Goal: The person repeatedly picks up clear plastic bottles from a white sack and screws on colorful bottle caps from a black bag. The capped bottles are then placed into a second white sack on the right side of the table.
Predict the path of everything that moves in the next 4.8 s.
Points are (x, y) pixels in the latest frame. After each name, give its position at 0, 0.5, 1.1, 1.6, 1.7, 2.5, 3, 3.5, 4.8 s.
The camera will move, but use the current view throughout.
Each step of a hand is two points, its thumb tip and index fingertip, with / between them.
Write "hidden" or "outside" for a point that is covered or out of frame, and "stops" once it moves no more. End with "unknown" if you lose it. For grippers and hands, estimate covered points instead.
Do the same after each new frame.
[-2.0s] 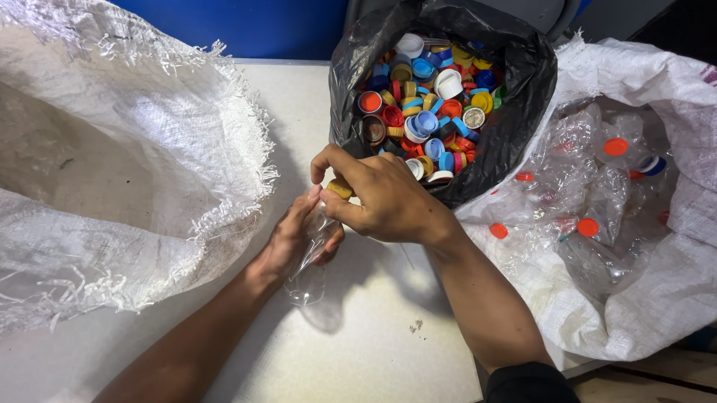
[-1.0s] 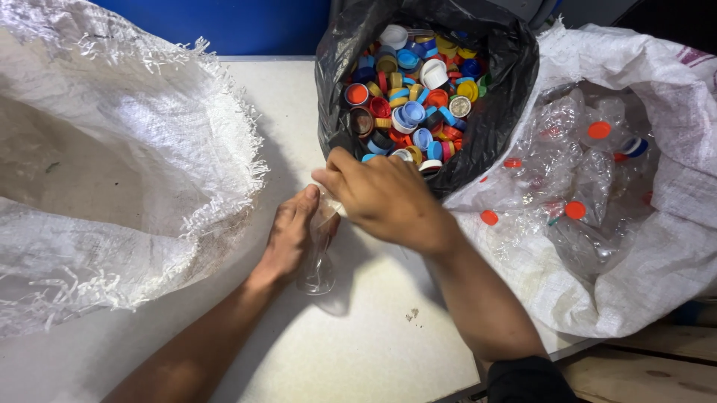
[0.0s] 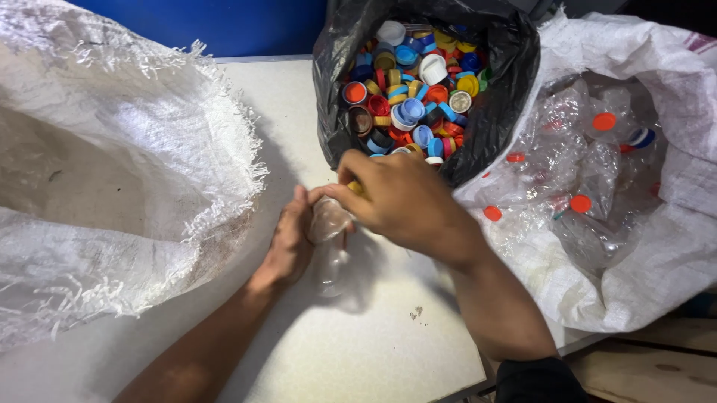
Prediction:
clear plastic bottle: (330, 241) (684, 100) (636, 102) (578, 105) stops
gold bottle cap: (355, 187) outside (688, 120) (602, 120) stops
small clear plastic bottle: hidden hidden hidden hidden hidden hidden (177, 147) (318, 164) (331, 209)
left hand: (294, 189)/(348, 198) (299, 181)/(346, 188) (309, 181)/(347, 188) (343, 195)/(356, 198) (344, 195)/(355, 197) (346, 193)/(350, 196) (348, 202)/(354, 201) (305, 193)/(329, 176) (338, 213)/(345, 229)
right hand: (329, 187)/(351, 180) outside (644, 91)/(662, 74) (299, 142)/(300, 117) (202, 193)/(192, 170) (135, 293)/(44, 212) (200, 176)/(194, 124) (345, 207)/(347, 176) (445, 118)/(452, 97)

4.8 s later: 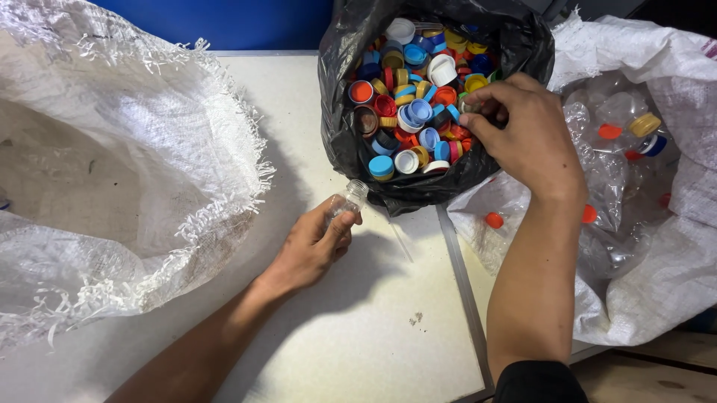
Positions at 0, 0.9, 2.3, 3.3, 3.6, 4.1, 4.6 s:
small clear plastic bottle: (343, 209) (347, 214) (346, 217) (336, 212) (341, 217) (349, 221) (351, 222)
red-orange bottle cap: hidden hidden (462, 89) (361, 188) (360, 199) (378, 158) hidden
left hand: (350, 214)/(356, 230) (356, 223)/(355, 236) (356, 223)/(354, 237) (344, 217)/(354, 227) (351, 224)/(355, 235) (357, 230)/(356, 239) (362, 231)/(357, 240)
right hand: (464, 121)/(471, 100) (468, 111)/(473, 97) (465, 92)/(479, 83) (366, 203)/(355, 178) (361, 219)/(345, 186) (369, 175)/(371, 152) (352, 123)/(340, 84)

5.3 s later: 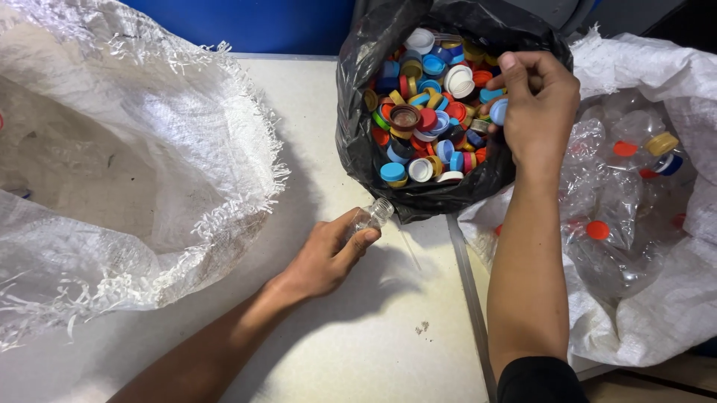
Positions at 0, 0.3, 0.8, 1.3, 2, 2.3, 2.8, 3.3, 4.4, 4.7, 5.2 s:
small clear plastic bottle: (366, 222) (367, 221) (366, 222) (364, 222) (363, 220) (354, 215) (358, 218) (357, 222) (343, 215) (343, 213) (352, 216)
red-orange bottle cap: hidden hidden hidden (458, 99) (396, 159) (383, 193) (378, 201) (376, 204) (361, 191) (361, 188) (397, 181)
left hand: (375, 231)/(371, 240) (375, 231)/(373, 240) (374, 232)/(372, 241) (373, 232)/(372, 240) (372, 229)/(372, 236) (361, 219)/(371, 226) (367, 227)/(370, 234) (371, 231)/(367, 241) (358, 217)/(362, 201) (356, 217)/(363, 206) (366, 226)/(359, 228)
right hand: (506, 54)/(501, 65) (488, 78)/(489, 70) (458, 102)/(462, 89) (462, 96)/(465, 82) (401, 159)/(412, 154) (394, 198)/(399, 189) (382, 220)/(366, 192) (381, 214)/(372, 198) (342, 189)/(349, 177) (338, 183)/(353, 181) (346, 178)/(346, 173)

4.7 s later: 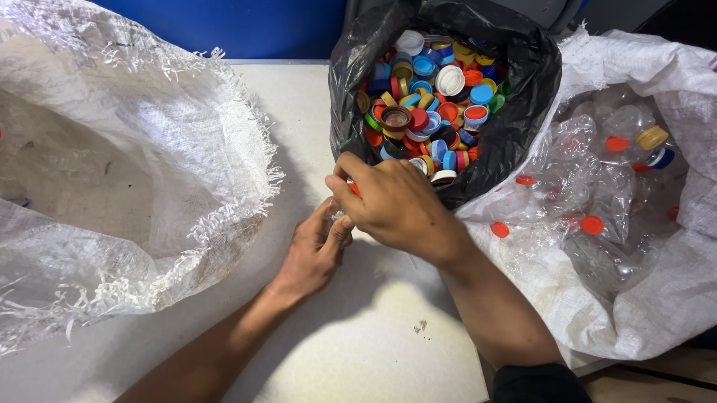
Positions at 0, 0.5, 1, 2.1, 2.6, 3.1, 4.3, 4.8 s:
small clear plastic bottle: (337, 214) (346, 217) (375, 197) hidden hidden hidden hidden hidden
red-orange bottle cap: (354, 188) (389, 180) (428, 171) (612, 97) hidden hidden hidden hidden
sky blue bottle cap: (385, 173) (385, 173) (385, 173) (379, 251) (364, 210) (400, 163) hidden hidden
left hand: (351, 217)/(357, 206) (361, 226)/(354, 228) (372, 234)/(346, 183) (391, 268)/(394, 240) (363, 219)/(351, 194) (356, 216)/(359, 184) (371, 227)/(372, 181) (372, 229)/(369, 229)
right hand: (331, 183)/(346, 181) (339, 179)/(339, 173) (408, 179)/(415, 167) (601, 106)/(599, 82) (372, 233)/(357, 197) (392, 180)/(385, 156) (396, 181)/(397, 170) (363, 172)/(365, 149)

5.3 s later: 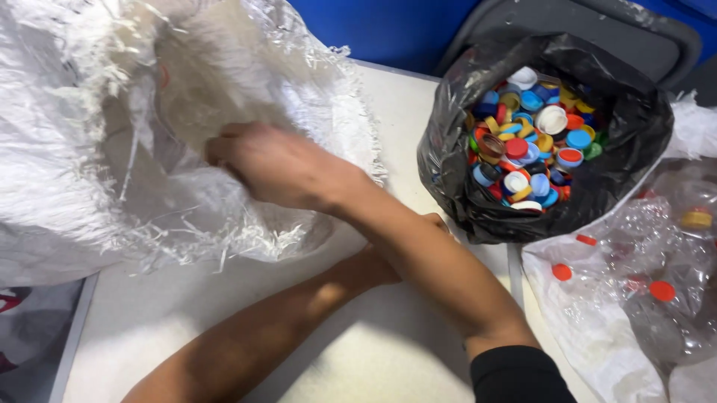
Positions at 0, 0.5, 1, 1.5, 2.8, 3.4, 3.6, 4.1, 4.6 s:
clear plastic bottle: hidden hidden hidden (401, 155) (421, 240) stops
red-orange bottle cap: hidden hidden hidden hidden hidden (526, 165) (503, 182) (466, 220) (464, 219)
left hand: (449, 240)/(446, 234) (455, 239)/(445, 237) (455, 245)/(445, 241) (427, 234)/(434, 225) (425, 219)/(432, 227) (429, 220)/(433, 230) (431, 221)/(434, 231) (434, 231)/(438, 233) (434, 228)/(437, 229)
right hand: (229, 166)/(217, 162) (234, 239)/(196, 145) (225, 165)/(227, 141) (412, 200)/(429, 152) (550, 179)/(551, 165) (522, 166)/(525, 154) (506, 184)/(504, 169) (470, 218)/(458, 206) (468, 233)/(455, 204)

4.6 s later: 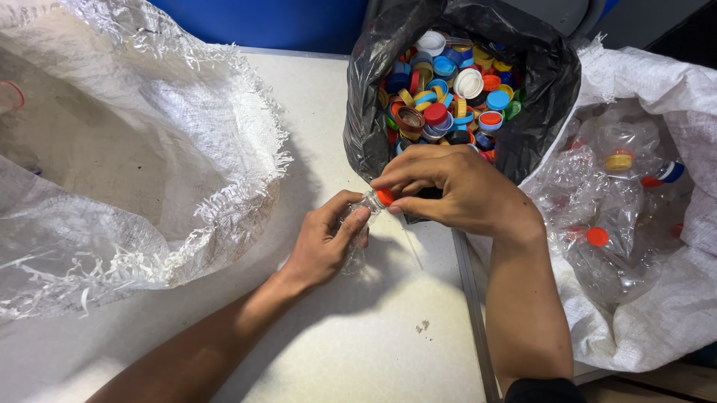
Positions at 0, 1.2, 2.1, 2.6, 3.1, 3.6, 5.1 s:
clear plastic bottle: (358, 229) (353, 241) (407, 209) (639, 115) (584, 145) hidden hidden
red-orange bottle cap: (384, 197) (375, 195) (450, 183) (692, 108) (618, 120) (607, 122) (607, 122)
left hand: (365, 211)/(373, 210) (359, 208)/(371, 198) (348, 219)/(348, 168) (336, 191)/(340, 166) (363, 201)/(358, 177) (376, 212)/(377, 213) (370, 200)/(374, 200)
right hand: (393, 210)/(375, 182) (359, 209)/(351, 178) (428, 201)/(435, 173) (671, 105)/(694, 102) (594, 133)/(607, 114) (579, 89)/(600, 68) (239, 170)/(236, 107)

